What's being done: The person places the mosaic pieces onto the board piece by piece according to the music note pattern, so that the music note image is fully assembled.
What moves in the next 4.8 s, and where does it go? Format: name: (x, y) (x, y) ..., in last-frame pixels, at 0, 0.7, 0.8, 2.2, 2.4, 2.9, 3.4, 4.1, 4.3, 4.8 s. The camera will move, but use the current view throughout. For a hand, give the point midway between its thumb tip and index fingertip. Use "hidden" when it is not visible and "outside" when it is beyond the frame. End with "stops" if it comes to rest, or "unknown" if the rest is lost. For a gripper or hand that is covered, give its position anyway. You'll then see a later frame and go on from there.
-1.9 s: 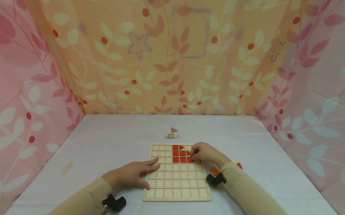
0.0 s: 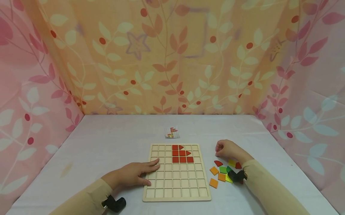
red triangle tile: (217, 153) (213, 152) (210, 153) (196, 159) stops
light green square tile: (223, 170) (223, 170) (223, 170) (223, 170) (223, 170) (223, 170) (223, 170) (222, 169) (220, 167) (200, 161)
right hand: (216, 154) (212, 153) (209, 154) (197, 161) (197, 161) (210, 159) (223, 169) (222, 170) (220, 166) (199, 160)

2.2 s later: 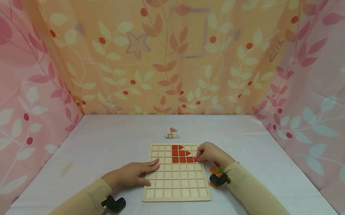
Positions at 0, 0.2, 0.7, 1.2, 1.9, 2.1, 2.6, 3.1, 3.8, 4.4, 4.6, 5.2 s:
light green square tile: (223, 170) (223, 170) (223, 170) (223, 170) (221, 169) (220, 167) (199, 161) (178, 164) (175, 166) stops
right hand: (197, 161) (197, 161) (210, 159) (223, 169) (222, 170) (219, 166) (199, 160) (178, 163) (176, 166) (196, 159) (205, 159) (227, 169)

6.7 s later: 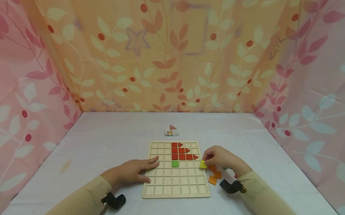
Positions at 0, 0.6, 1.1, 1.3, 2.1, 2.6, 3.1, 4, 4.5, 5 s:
yellow square tile: (203, 164) (177, 167) (175, 172) stops
orange square tile: (218, 175) (218, 175) (218, 175) (218, 175) (218, 175) (218, 175) (217, 174) (180, 177) (176, 180) (176, 180)
right hand: (204, 165) (177, 166) (175, 171) (176, 172) (200, 165) (216, 173) (217, 175) (180, 176) (174, 179) (176, 180)

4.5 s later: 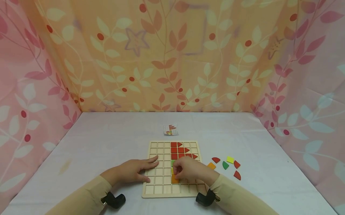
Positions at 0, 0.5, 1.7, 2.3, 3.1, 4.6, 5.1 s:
dark green quarter-circle tile: (225, 165) (225, 165) (225, 165) (225, 166) (216, 164) (188, 172) (180, 181)
right hand: (174, 178) (175, 179) (219, 162) (227, 168) (216, 165) (187, 171) (179, 180)

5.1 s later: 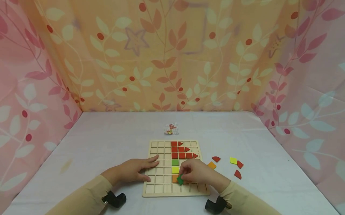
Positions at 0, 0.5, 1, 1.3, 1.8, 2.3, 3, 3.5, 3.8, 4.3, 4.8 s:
dark green quarter-circle tile: (180, 180) (176, 187) stops
right hand: (180, 179) (177, 185) (177, 187) (176, 188) (174, 190) (175, 189) (175, 187) (175, 191) (178, 184) (201, 163) (223, 156)

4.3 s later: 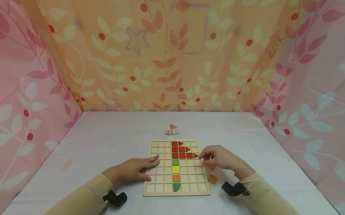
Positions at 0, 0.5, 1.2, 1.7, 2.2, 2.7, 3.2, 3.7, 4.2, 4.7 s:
red quarter-circle tile: (240, 164) (240, 164) (239, 163) (237, 162) (223, 157) (203, 161) (187, 161) (179, 167) (169, 169) (169, 167)
right hand: (201, 163) (223, 156) (239, 166) (238, 166) (221, 157) (201, 161) (184, 162) (175, 165) (168, 167) (165, 166)

